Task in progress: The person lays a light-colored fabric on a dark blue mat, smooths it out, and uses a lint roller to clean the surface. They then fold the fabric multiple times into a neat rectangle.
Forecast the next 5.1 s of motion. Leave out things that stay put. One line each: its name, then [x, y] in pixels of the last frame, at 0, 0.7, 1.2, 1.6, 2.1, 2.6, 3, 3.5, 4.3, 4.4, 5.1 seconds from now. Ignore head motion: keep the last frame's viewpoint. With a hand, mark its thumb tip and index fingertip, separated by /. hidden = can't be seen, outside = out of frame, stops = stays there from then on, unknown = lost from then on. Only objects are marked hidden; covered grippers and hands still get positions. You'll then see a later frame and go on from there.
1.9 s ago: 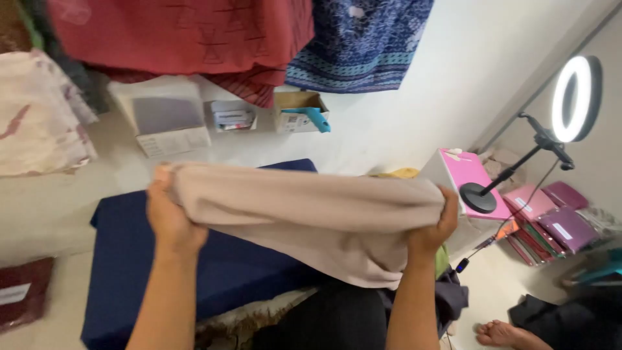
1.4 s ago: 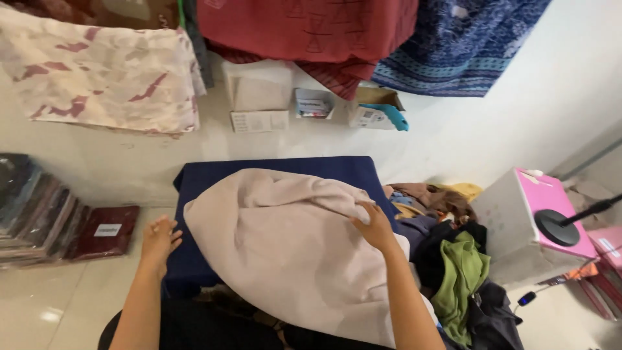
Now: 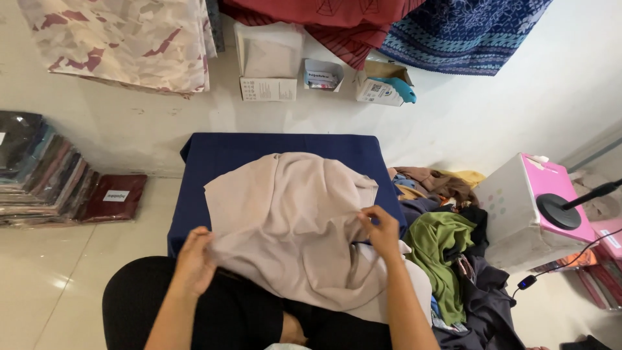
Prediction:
light beige fabric: [296, 228] [273, 281] [284, 258] [272, 265] [271, 273] [253, 238] [253, 192] [258, 213] [251, 199] [241, 227] [224, 228]
left hand: [208, 238]/[205, 234] [236, 216]/[235, 203] [248, 211]/[248, 208] [227, 202]/[233, 199] [248, 207]/[258, 206] [213, 195]/[213, 201] [191, 179]/[190, 167] [172, 187]/[156, 190] [144, 178]/[143, 179] [137, 181]/[135, 185] [126, 188]/[126, 190]
right hand: [359, 216]/[362, 214] [354, 245]/[360, 235] [367, 235]/[367, 234] [349, 244]/[353, 247] [324, 260]/[319, 250] [317, 241]/[311, 242] [284, 136]/[286, 132] [330, 188]/[339, 184] [375, 173]/[381, 164] [368, 179]/[371, 173] [315, 235]/[320, 229]

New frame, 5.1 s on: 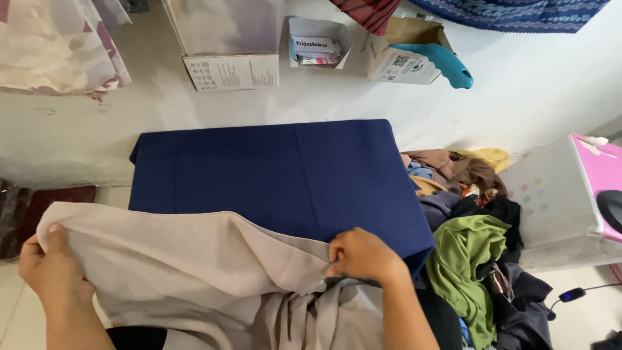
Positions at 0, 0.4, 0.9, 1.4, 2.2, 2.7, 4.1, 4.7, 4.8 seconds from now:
light beige fabric: [204, 277] [203, 278] [199, 282] [212, 257] [230, 250] [227, 248] [260, 256] [256, 257] [260, 264]
left hand: [51, 231]/[53, 231] [52, 232]/[55, 233] [46, 236]/[48, 237] [49, 233]/[43, 233] [67, 230]/[68, 235] [65, 229]/[67, 233] [103, 212]/[103, 220] [90, 212]/[79, 203] [79, 216]/[67, 206]
right hand: [330, 276]/[336, 267] [329, 266]/[337, 265] [323, 266]/[328, 264] [381, 209]/[398, 186] [368, 206]/[377, 198] [357, 198]/[357, 193] [388, 195]/[389, 194] [391, 194]/[391, 193] [401, 196]/[400, 193]

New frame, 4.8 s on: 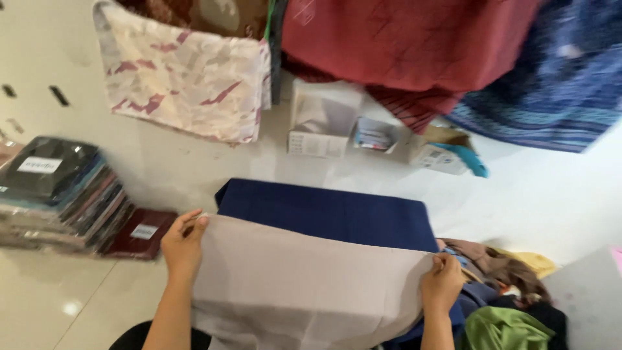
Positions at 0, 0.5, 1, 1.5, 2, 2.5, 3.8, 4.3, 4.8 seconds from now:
light beige fabric: [311, 292] [384, 334] outside [344, 270] [329, 230] [322, 235] [329, 269] [328, 277] [325, 281]
left hand: [206, 221]/[200, 214] [166, 176]/[157, 179] [40, 172]/[28, 186] [183, 169]/[169, 172] [248, 185]/[240, 183] [245, 190]/[233, 169] unknown
right hand: [438, 265]/[437, 262] outside outside [572, 220]/[571, 222] [440, 210]/[444, 201] [419, 200]/[430, 193] [452, 333]/[445, 330] [460, 326]/[455, 330] [461, 327]/[464, 330]

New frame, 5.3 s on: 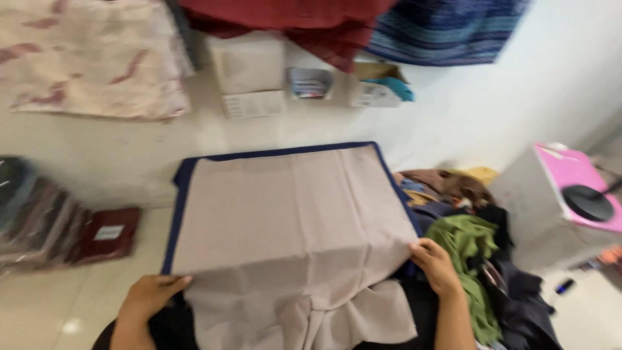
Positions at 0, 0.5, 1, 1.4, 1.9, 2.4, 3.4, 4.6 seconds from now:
light beige fabric: [296, 238] [292, 239] [295, 243] [296, 245] [292, 240] [289, 240] [296, 225] [278, 212]
blue lint roller: [395, 87] [395, 87] [395, 87] [395, 87] [395, 87] [395, 87] [395, 87] [404, 126]
left hand: [188, 282]/[181, 287] [186, 284]/[174, 295] [177, 287]/[178, 297] [174, 288]/[176, 295] [189, 276]/[179, 298] [172, 280]/[169, 284] [225, 237]/[212, 216] [149, 225]/[152, 219]
right hand: [415, 246]/[416, 245] [418, 241]/[426, 240] [425, 248]/[437, 246] [424, 246]/[438, 246] [425, 246]/[432, 243] [428, 242]/[442, 241] [367, 221]/[372, 199] [407, 165]/[422, 141]

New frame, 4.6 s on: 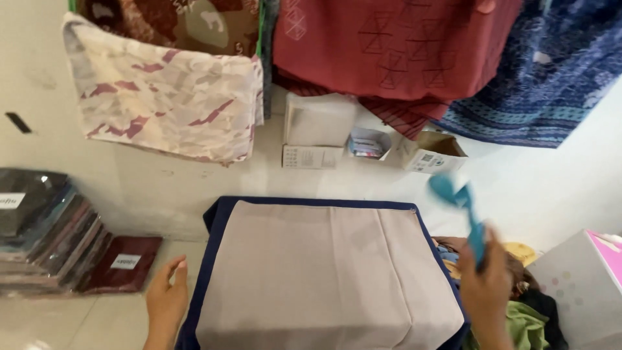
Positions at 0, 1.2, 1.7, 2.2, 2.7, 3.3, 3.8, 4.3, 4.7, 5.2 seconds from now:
light beige fabric: [321, 277] [321, 277] [327, 271] [331, 264] [317, 270] [323, 275] [318, 276] [321, 285] [316, 278] [316, 281]
blue lint roller: [462, 207] [274, 298] [279, 249] [250, 213] [332, 284] [294, 219] [374, 299] [326, 210] [376, 306] [371, 233]
left hand: [182, 267]/[184, 260] [202, 268]/[196, 254] [245, 277]/[227, 255] [243, 277]/[226, 257] [243, 279]/[225, 256] [241, 279]/[225, 257] [241, 283]/[225, 258] [240, 285]/[223, 262] stops
right hand: [466, 251]/[484, 228] [296, 319]/[290, 295] [293, 264]/[293, 247] [262, 229]/[261, 213] [351, 306]/[349, 285] [304, 233]/[306, 219] [393, 327]/[393, 303] [337, 220]/[339, 208] [398, 334]/[397, 307] [382, 250]/[385, 234]

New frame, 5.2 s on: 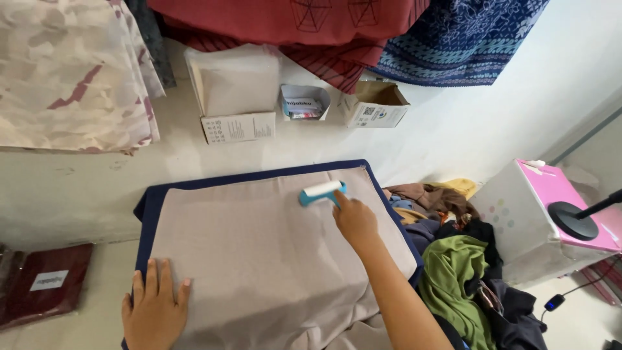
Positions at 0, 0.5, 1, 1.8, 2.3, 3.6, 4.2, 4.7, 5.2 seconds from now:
light beige fabric: [272, 258] [271, 253] [267, 252] [268, 252] [267, 246] [284, 240] [282, 234] [278, 250] [282, 279]
blue lint roller: [324, 193] [346, 231] [370, 214] [394, 248] [374, 198] [392, 88] [385, 92] [399, 101] [399, 101]
left hand: [188, 283]/[163, 262] [187, 284]/[162, 263] [187, 285]/[163, 265] [185, 283]/[162, 266] [183, 284]/[161, 265] [193, 277]/[167, 259] [187, 275]/[162, 258] [171, 280]/[155, 264] [135, 338]/outside
right hand: [337, 209]/[338, 192] [363, 258]/[364, 235] [385, 237]/[388, 217] [415, 279]/[415, 253] [392, 217]/[394, 201] [421, 103]/[422, 88] [411, 105]/[413, 93] [438, 174]/[432, 176] [421, 249]/[411, 265]

